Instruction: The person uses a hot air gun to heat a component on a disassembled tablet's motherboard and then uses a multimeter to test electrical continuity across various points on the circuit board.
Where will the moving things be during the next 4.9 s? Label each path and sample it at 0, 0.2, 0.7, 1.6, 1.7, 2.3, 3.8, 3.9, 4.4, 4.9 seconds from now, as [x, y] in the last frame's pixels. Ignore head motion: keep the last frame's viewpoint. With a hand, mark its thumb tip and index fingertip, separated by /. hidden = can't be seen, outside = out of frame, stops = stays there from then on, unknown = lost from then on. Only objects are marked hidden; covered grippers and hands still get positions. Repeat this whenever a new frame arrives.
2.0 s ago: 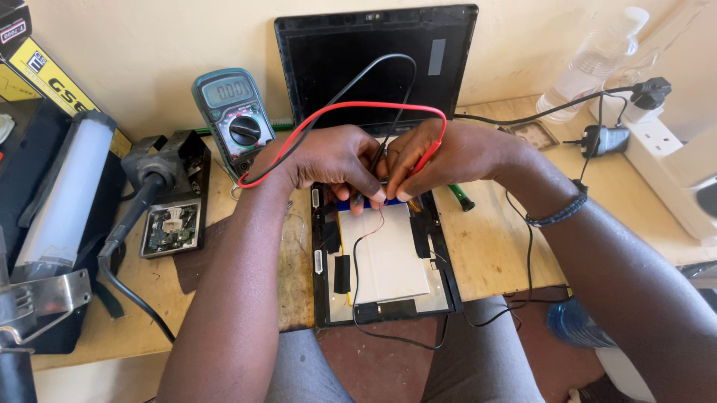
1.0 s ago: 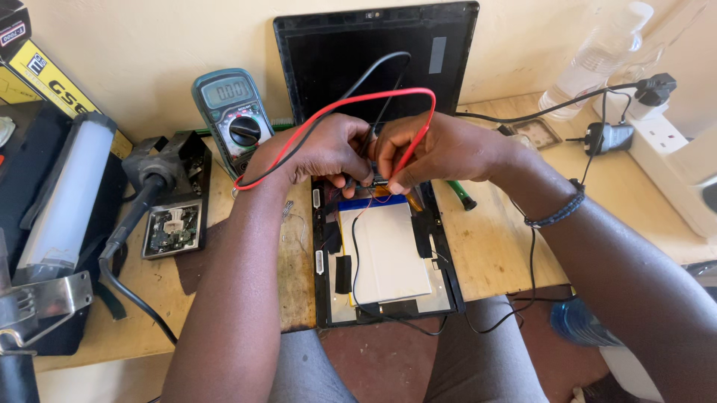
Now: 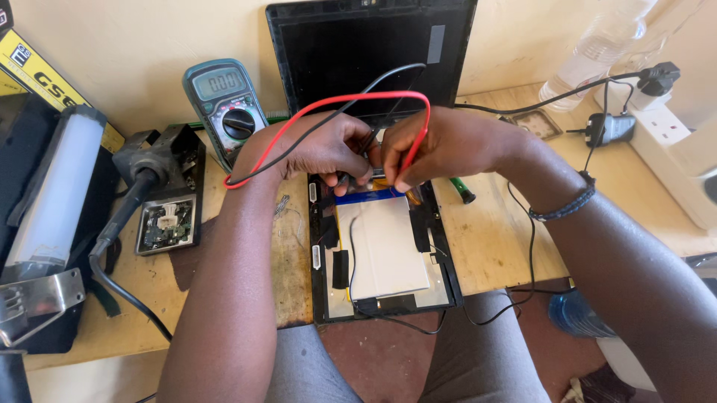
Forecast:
red multimeter probe: [412, 153] [414, 147] [405, 161] [401, 163] [402, 162] [408, 150] [412, 144] stops
black multimeter probe: [365, 144] [366, 137] [367, 162] [368, 155] [364, 149] [364, 143] [361, 139] [362, 137] [367, 137] [370, 140]
left hand: [366, 181]/[370, 172] [369, 169]/[369, 161] [368, 207]/[359, 195] [368, 206]/[356, 191] [367, 197]/[354, 181] [374, 177]/[375, 175] [365, 174]/[378, 159] [364, 176]/[378, 160] [370, 175]/[378, 165] [367, 167]/[375, 167]
right hand: [399, 187]/[392, 183] [400, 187]/[392, 181] [398, 191]/[391, 180] [395, 194]/[385, 185] [395, 195]/[385, 186] [398, 186]/[393, 178] [390, 176]/[377, 169] [391, 173]/[379, 169] [390, 176]/[385, 172] [396, 180]/[389, 178]

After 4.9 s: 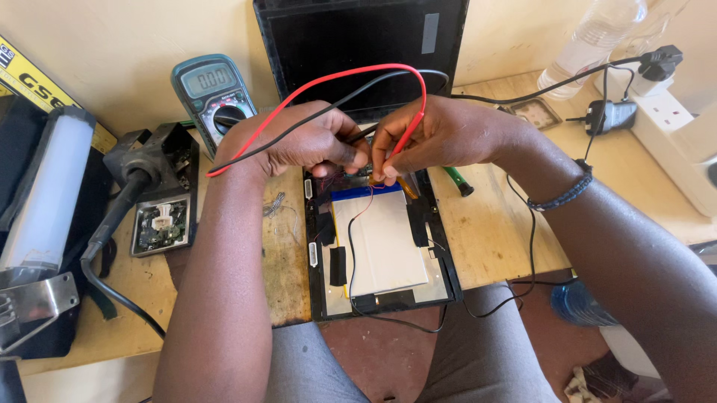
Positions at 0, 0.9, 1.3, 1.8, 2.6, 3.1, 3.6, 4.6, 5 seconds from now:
red multimeter probe: [407, 134] [411, 153] [418, 141] [423, 129] [422, 181] [441, 163] [446, 140] [447, 169] [450, 174]
black multimeter probe: [361, 134] [352, 146] [362, 133] [366, 136] [374, 132] [371, 134] [377, 132] [382, 139] [377, 132]
left hand: [358, 162]/[366, 162] [368, 126]/[372, 122] [371, 141]/[373, 143] [385, 170]/[379, 167] [383, 169]/[382, 168] [385, 167]/[383, 165] [385, 166]/[376, 166] [389, 169]/[383, 163] [375, 138]/[382, 144]
right hand: [387, 174]/[380, 173] [382, 195]/[372, 190] [397, 171]/[390, 165] [398, 162]/[395, 157] [403, 158]/[385, 138] [397, 153]/[386, 139] [411, 131]/[403, 139] [393, 157]/[400, 163] [396, 166]/[403, 171]

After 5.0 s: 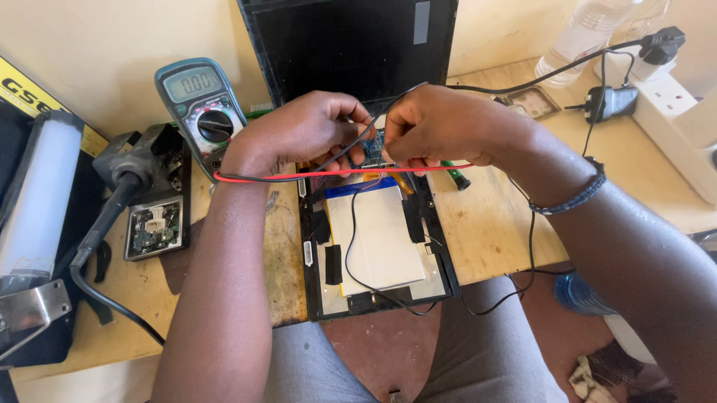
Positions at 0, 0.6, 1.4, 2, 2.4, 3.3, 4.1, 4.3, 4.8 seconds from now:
black multimeter probe: [367, 123] [371, 110] [353, 104] [355, 106] [349, 118] [345, 123] stops
left hand: [366, 129]/[374, 134] [364, 99]/[386, 92] [369, 115]/[371, 110] [369, 126]/[373, 107] [366, 138]/[371, 131] [368, 139]/[366, 138] [358, 117]/[371, 133] [357, 123]/[372, 140] [357, 135]/[366, 135]
right hand: [387, 157]/[395, 162] [392, 165]/[398, 171] [393, 160]/[387, 160] [392, 163]/[386, 160] [389, 160]/[384, 159] [389, 161]/[386, 159] [386, 160]/[378, 158] stops

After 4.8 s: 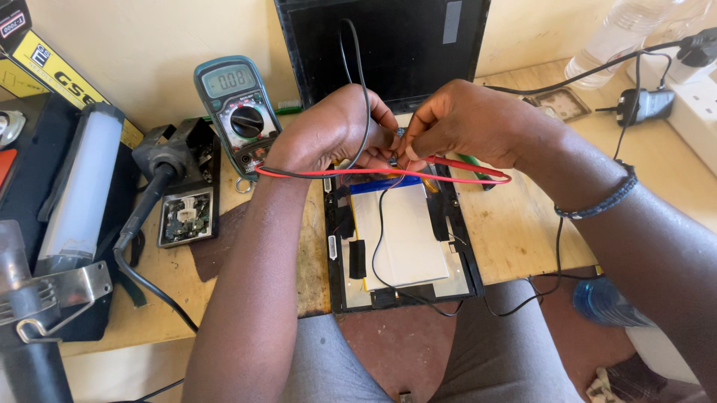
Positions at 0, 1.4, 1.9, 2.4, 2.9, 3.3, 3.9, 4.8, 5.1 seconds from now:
black multimeter probe: [375, 123] [383, 124] [386, 124] [388, 122] [386, 119] [386, 120] [384, 81] [376, 100] [377, 100]
left hand: [386, 134]/[394, 134] [388, 145]/[394, 123] [397, 146]/[396, 121] [401, 145]/[401, 120] [395, 138]/[402, 123] [404, 142]/[402, 125] [408, 111]/[383, 102] [395, 113]/[393, 126] [400, 114]/[398, 126]
right hand: [414, 157]/[408, 156] [413, 154]/[410, 154] [421, 153]/[420, 158] [418, 157]/[423, 163] [420, 157]/[418, 159] [421, 151]/[418, 156] [420, 149]/[420, 157] [416, 146]/[414, 152] [415, 145]/[413, 151]

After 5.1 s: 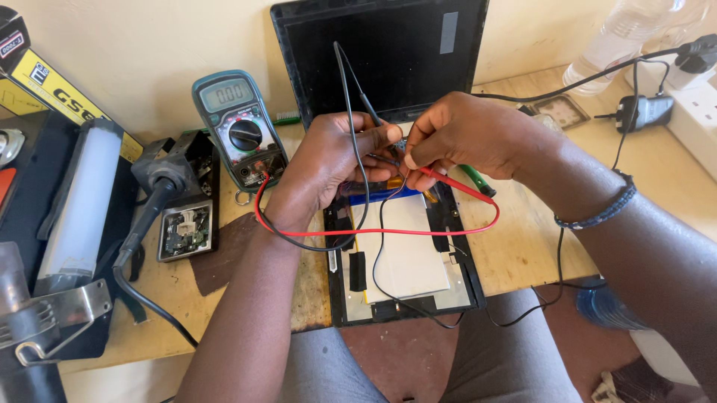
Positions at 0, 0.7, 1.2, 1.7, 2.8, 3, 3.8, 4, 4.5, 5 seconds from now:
left hand: [396, 128]/[394, 139] [394, 127]/[391, 140] [395, 126]/[386, 140] [394, 123]/[385, 140] [395, 125]/[387, 143] [396, 124]/[391, 144] [394, 127]/[387, 142] [397, 127]/[393, 137] [395, 132]/[398, 127] [394, 135]/[402, 124]

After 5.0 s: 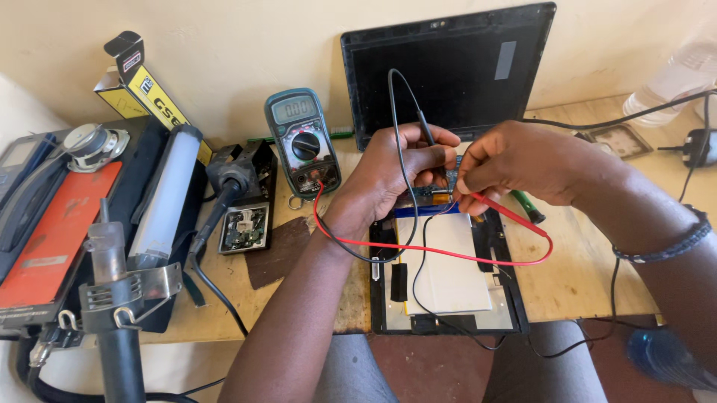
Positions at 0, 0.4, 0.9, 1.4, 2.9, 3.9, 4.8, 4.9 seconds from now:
red multimeter probe: [507, 214] [506, 215] [506, 215] [493, 218] stops

